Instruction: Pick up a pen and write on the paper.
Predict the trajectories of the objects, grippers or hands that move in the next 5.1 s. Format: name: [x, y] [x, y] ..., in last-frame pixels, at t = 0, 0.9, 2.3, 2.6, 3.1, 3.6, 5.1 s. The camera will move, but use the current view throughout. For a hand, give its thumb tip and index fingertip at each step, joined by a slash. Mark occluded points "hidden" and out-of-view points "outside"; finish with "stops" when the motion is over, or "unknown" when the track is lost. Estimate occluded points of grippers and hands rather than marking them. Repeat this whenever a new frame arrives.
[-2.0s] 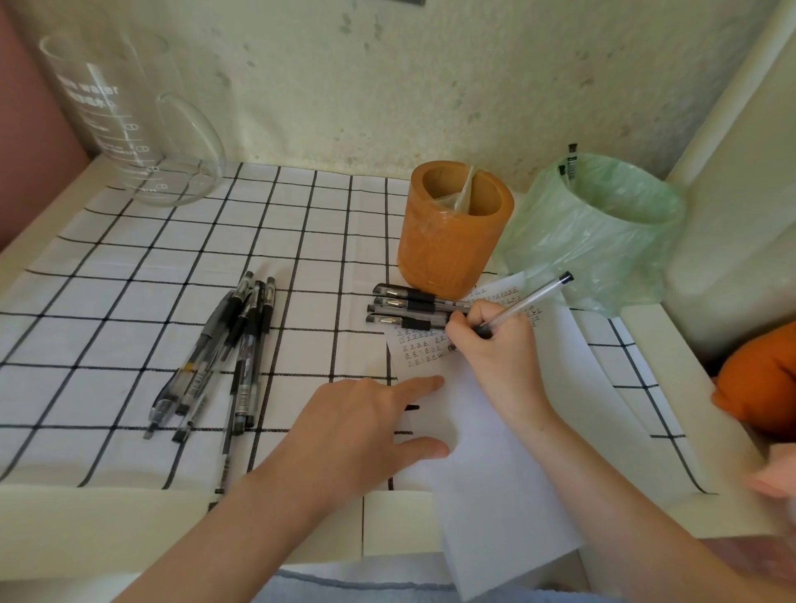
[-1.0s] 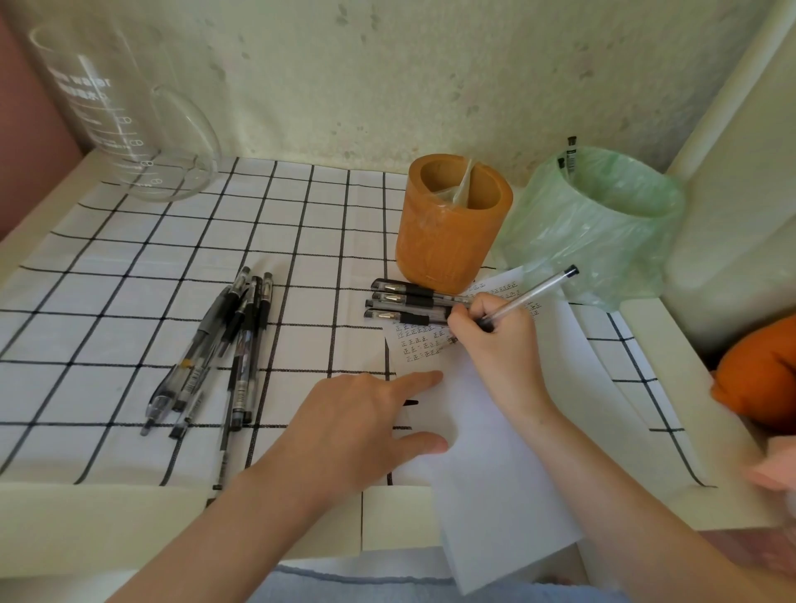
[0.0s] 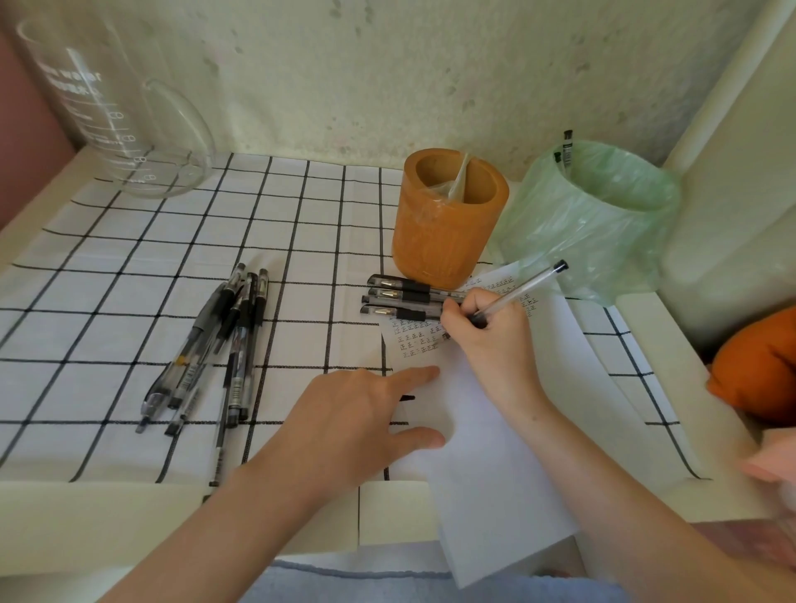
clear gel pen with black grip: [506, 298] [515, 298] [491, 311] [491, 303] [457, 301] [455, 309] hidden
gel pen with bluish printed barrel: [241, 349] [241, 349] [241, 349] [241, 349] [241, 349] [241, 349] [320, 310]
left hand: [453, 423]/[450, 343] [451, 423]/[448, 343] [415, 355]/[408, 268] [414, 357]/[415, 272] [404, 344]/[411, 349] [407, 339]/[391, 362] [339, 302]/[340, 264]
right hand: [445, 301]/[466, 332] [452, 300]/[466, 328] [442, 297]/[480, 325] [442, 289]/[474, 318] [441, 294]/[416, 313] [434, 308]/[410, 324] [451, 294]/[433, 261]

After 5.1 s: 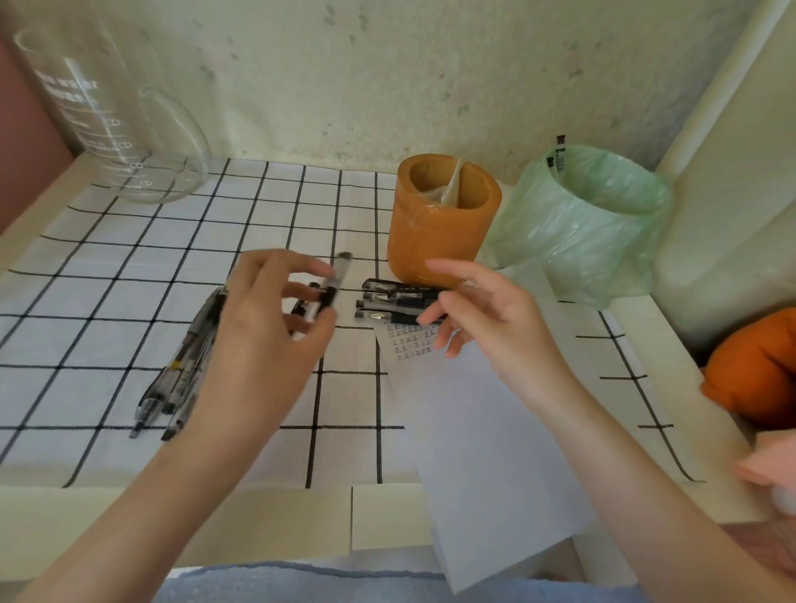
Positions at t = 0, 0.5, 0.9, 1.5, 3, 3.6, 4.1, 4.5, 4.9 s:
gel pen with bluish printed barrel: [311, 316] [513, 307] [460, 319] [463, 327] [512, 306] [504, 304] stops
left hand: [332, 307]/[333, 269] [400, 338]/[399, 285] [421, 353]/[426, 369] [439, 349]/[450, 368] [440, 423]/[437, 348] stops
right hand: [444, 298]/[426, 266] [430, 295]/[417, 315] [396, 332]/[434, 342] [411, 322]/[445, 347] [440, 298]/[463, 335] [448, 305]/[465, 336] stops

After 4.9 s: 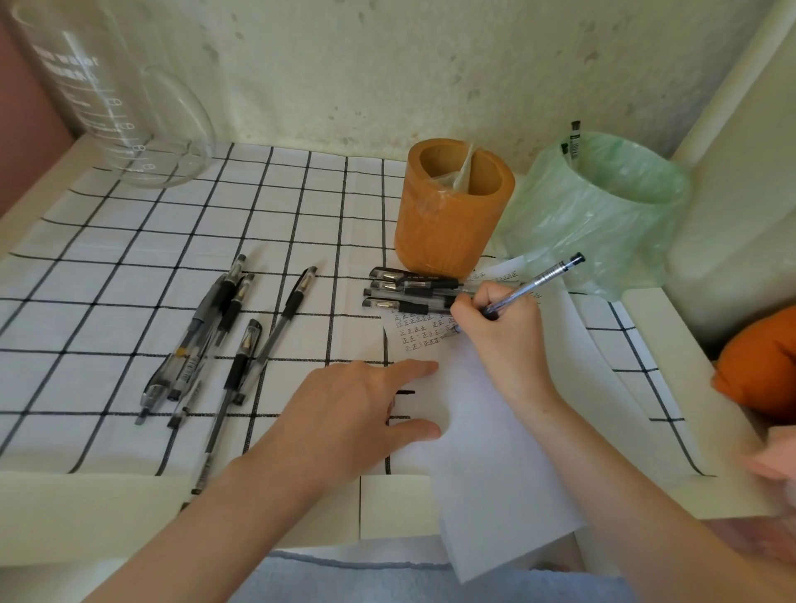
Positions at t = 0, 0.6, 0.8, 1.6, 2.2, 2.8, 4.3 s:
gel pen with bluish printed barrel: [519, 292] [513, 294] [514, 293] [504, 290] [462, 293] [450, 303] hidden
black gel pen with white label: [277, 332] [277, 332] [277, 332] [277, 332] [277, 332] [277, 332] [403, 362]
left hand: [447, 410]/[446, 338] [447, 410]/[446, 338] [446, 412]/[444, 340] [402, 341]/[395, 261] [398, 332]/[410, 339] [394, 335]/[393, 371] [406, 324]/[387, 301]
right hand: [458, 299]/[480, 325] [456, 303]/[483, 327] [457, 302]/[484, 326] [452, 268]/[475, 303] [430, 292]/[413, 314] [419, 321]/[405, 325] [408, 330]/[379, 291]

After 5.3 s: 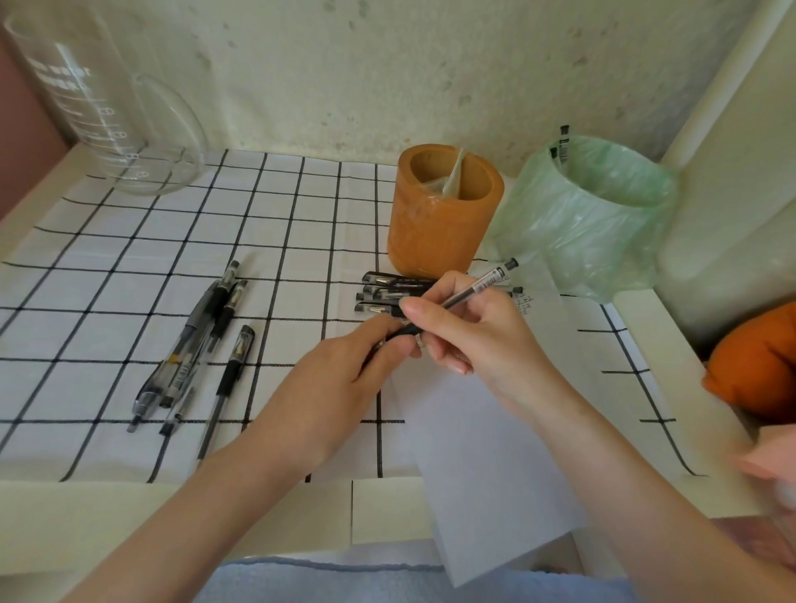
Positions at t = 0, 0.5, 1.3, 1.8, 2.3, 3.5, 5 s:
black gel pen with white label: [445, 305] [450, 306] [515, 293] [510, 293] [509, 293] [506, 293] [457, 297]
left hand: [423, 337]/[427, 340] [425, 352]/[435, 333] [429, 409]/[436, 357] [428, 408]/[435, 355] [428, 407]/[434, 357] [429, 404]/[436, 356] [396, 335]/[398, 363]
right hand: [405, 302]/[422, 316] [413, 299]/[435, 313] [449, 291]/[460, 328] [449, 295]/[460, 327] [450, 297]/[463, 330] [451, 303]/[468, 331] [428, 295]/[402, 315]

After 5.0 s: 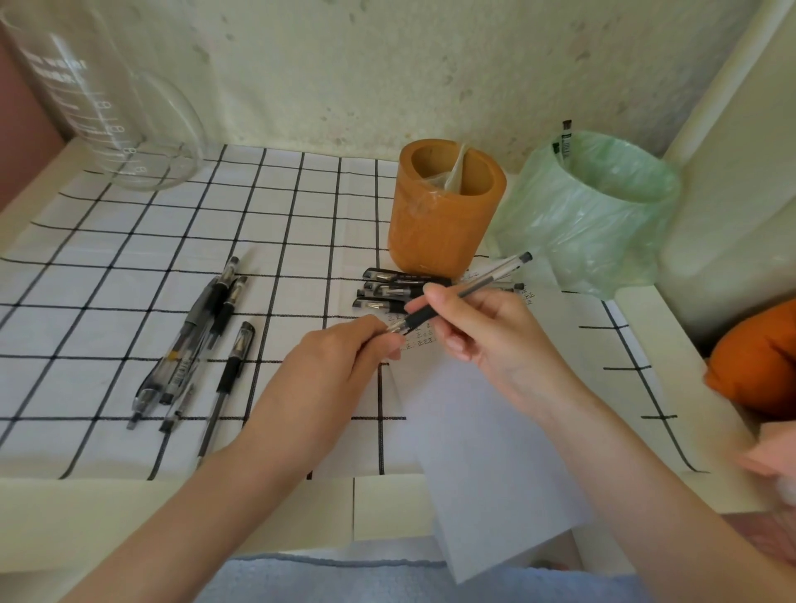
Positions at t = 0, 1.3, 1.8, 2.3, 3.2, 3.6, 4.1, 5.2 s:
black gel pen with white label: [215, 410] hidden hidden [282, 408] [435, 295] [440, 293] [511, 276] [518, 288]
left hand: [398, 331]/[399, 359] [249, 326]/[216, 331] [232, 326]/[206, 333] [309, 285]/[298, 290] [391, 307]/[404, 311] [414, 318]/[422, 329] [427, 358]/[420, 338] [433, 408]/[437, 343]
right hand: [430, 291]/[404, 312] [455, 296]/[434, 300] [469, 285]/[448, 301] [380, 345]/[367, 362] [421, 289]/[412, 295] [416, 296]/[415, 305] [499, 257]/[479, 259] [455, 293]/[466, 328]

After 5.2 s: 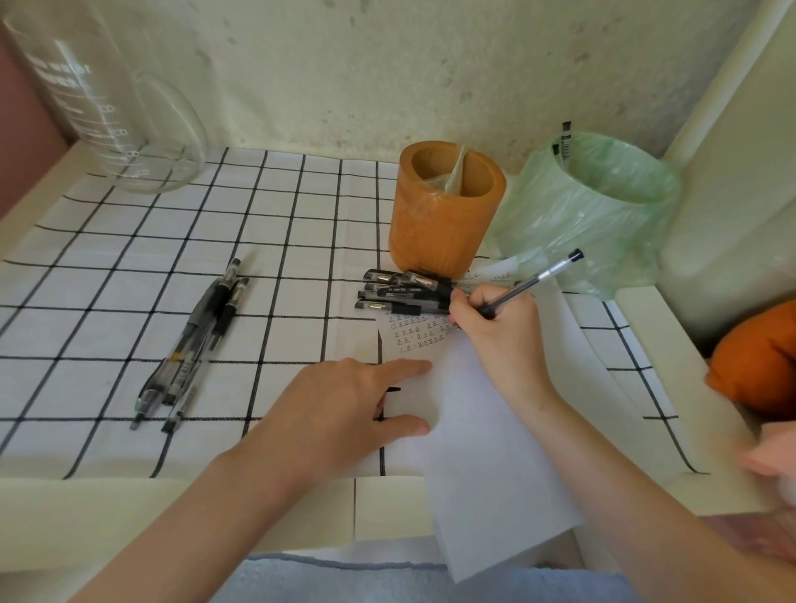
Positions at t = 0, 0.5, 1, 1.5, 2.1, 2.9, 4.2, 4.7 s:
black gel pen with white label: [517, 288] [512, 288] [512, 289] [510, 291] [509, 289] [480, 309] [458, 300] [469, 283]
left hand: [434, 409]/[437, 344] [433, 408]/[439, 346] [432, 409]/[438, 345] [432, 408]/[437, 347] [433, 410]/[439, 348] [440, 374]/[439, 387] [419, 363]/[404, 368] [429, 357]/[403, 317]
right hand: [455, 294]/[467, 328] [452, 295]/[472, 330] [455, 299]/[472, 332] [452, 297]/[470, 330] [455, 302]/[475, 330] [388, 343]/[436, 355] [415, 323]/[420, 334] [435, 287]/[428, 301]

